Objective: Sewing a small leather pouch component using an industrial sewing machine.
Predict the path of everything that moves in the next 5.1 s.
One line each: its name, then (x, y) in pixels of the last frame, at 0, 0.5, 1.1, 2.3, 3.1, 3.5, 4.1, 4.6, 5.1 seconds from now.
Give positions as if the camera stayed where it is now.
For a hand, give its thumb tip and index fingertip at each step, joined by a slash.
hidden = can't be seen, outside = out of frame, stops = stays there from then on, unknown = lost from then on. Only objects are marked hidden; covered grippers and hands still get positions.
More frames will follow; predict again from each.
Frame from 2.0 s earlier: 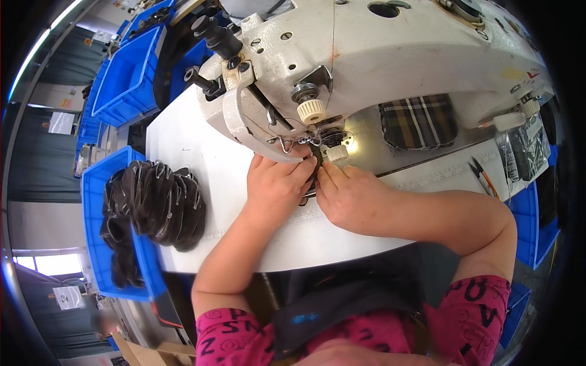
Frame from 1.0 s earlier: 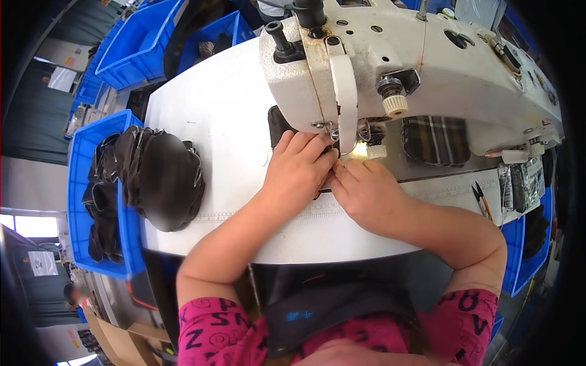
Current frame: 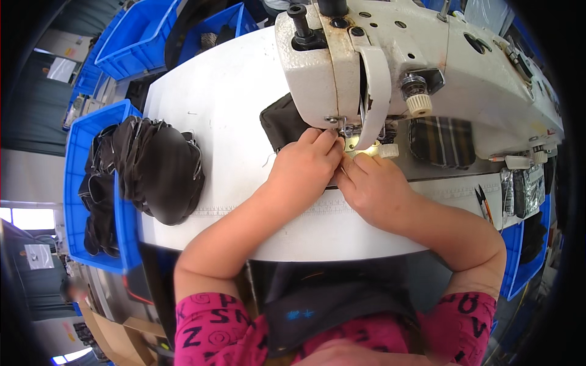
dark fabric pouch with light gray lining: (293, 134) (295, 136) (288, 136) (292, 148) (298, 159) (296, 154) (292, 146) (293, 141) (294, 141)
left hand: (327, 166)/(336, 145) (322, 162)/(340, 144) (331, 156)/(335, 138) (310, 166)/(322, 154) (307, 171)/(322, 143) (317, 155)/(327, 145) (323, 161)/(337, 149) (331, 164)/(341, 151) (324, 171)/(335, 158)
right hand: (351, 190)/(342, 169) (354, 189)/(345, 167) (356, 184)/(346, 165) (340, 194)/(327, 171) (337, 199)/(323, 181) (334, 198)/(328, 181) (339, 199)/(333, 182) (344, 200)/(336, 182) (348, 198)/(338, 177)

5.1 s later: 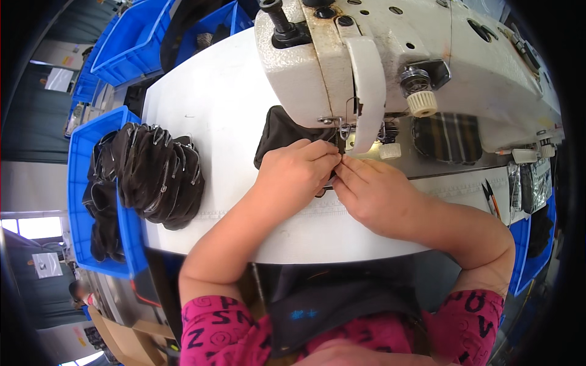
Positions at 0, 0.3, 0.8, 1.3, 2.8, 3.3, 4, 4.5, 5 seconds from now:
dark fabric pouch with light gray lining: (293, 141) (295, 143) (294, 144) (297, 146) (298, 153) (298, 148) (298, 148) (300, 153) (300, 153)
right hand: (351, 197)/(341, 176) (352, 207)/(340, 186) (354, 208)/(341, 188) (351, 210)/(338, 195) (373, 210)/(365, 201) (357, 188)/(339, 166) (363, 178)/(343, 156) (366, 181)/(346, 156) (367, 183)/(360, 171)

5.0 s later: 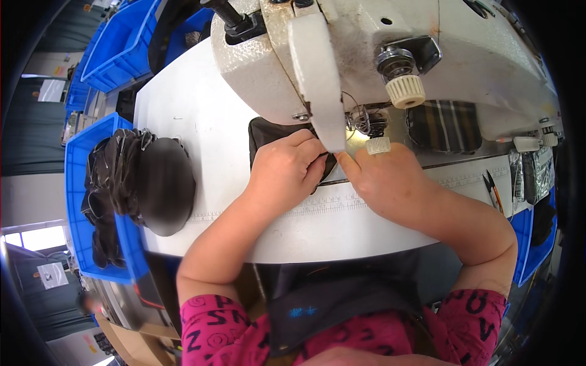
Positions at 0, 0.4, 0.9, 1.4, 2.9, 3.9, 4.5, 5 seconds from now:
left hand: (320, 158)/(328, 146) (321, 154)/(328, 141) (320, 152)/(326, 139) (323, 153)/(329, 140) (322, 148)/(327, 133) (327, 149)/(330, 139) (320, 153)/(324, 142) (327, 146)/(330, 134)

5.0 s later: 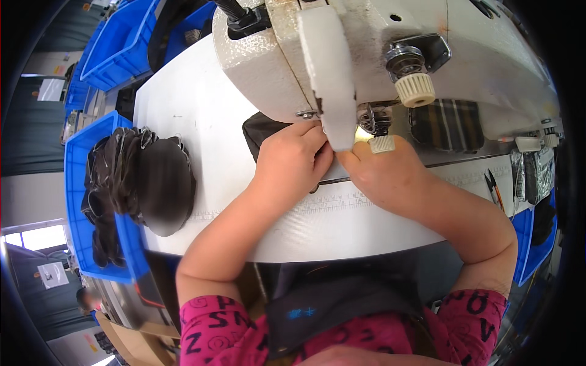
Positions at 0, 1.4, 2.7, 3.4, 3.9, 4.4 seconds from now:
left hand: (329, 145)/(331, 133) (305, 135)/(312, 130) (314, 143)/(319, 128) (322, 146)/(326, 136) (327, 143)/(325, 137) (322, 142)/(330, 131)
right hand: (361, 169)/(356, 164) (360, 163)/(343, 145) (354, 164)/(349, 158) (361, 166)/(347, 156) (362, 161)/(351, 154) (362, 162)/(357, 160)

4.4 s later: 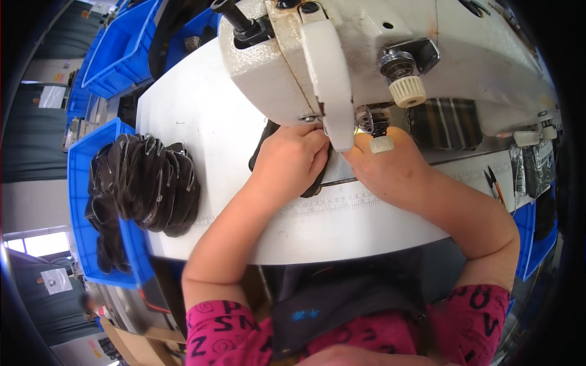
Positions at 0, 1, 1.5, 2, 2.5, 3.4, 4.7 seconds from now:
dark fabric pouch with light gray lining: (289, 156) (300, 159) (300, 157) (301, 157) (298, 164) (299, 170) (304, 166)
left hand: (324, 145)/(331, 134) (319, 188)/(322, 161) (316, 194)/(318, 175) (313, 189)/(313, 175) (324, 159)/(329, 141) (324, 156)/(322, 147) (327, 164)/(333, 146)
right hand: (363, 164)/(358, 162) (356, 175)/(346, 159) (352, 181)/(349, 174) (351, 179)/(351, 172) (353, 186)/(351, 179) (352, 185)/(355, 181) (358, 179)/(357, 172)

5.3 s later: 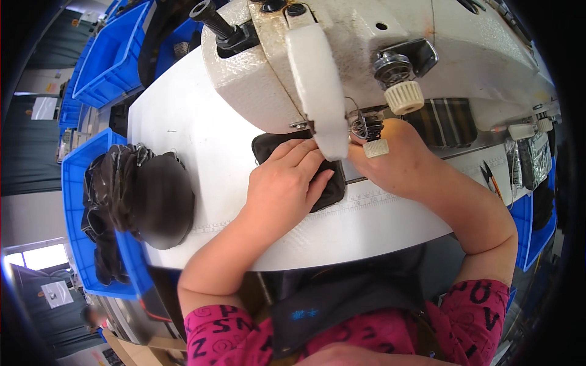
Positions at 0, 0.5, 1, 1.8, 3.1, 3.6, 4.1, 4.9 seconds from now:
dark fabric pouch with light gray lining: (299, 169) (300, 171) (296, 168) (298, 161) (288, 158) (283, 229) (280, 273) (214, 284)
left hand: (325, 173)/(324, 150) (319, 179)/(318, 153) (325, 177)/(328, 146) (329, 168)/(328, 139) (329, 188)/(311, 141) (303, 262)/(302, 232) (221, 282)/(253, 250) (184, 294)/(198, 274)
right hand: (361, 159)/(360, 157) (354, 163)/(359, 157) (362, 190)/(362, 185) (357, 186)/(359, 182) (336, 174)/(346, 156) (325, 162)/(328, 148) (330, 144)/(335, 136) (342, 135)/(339, 121)

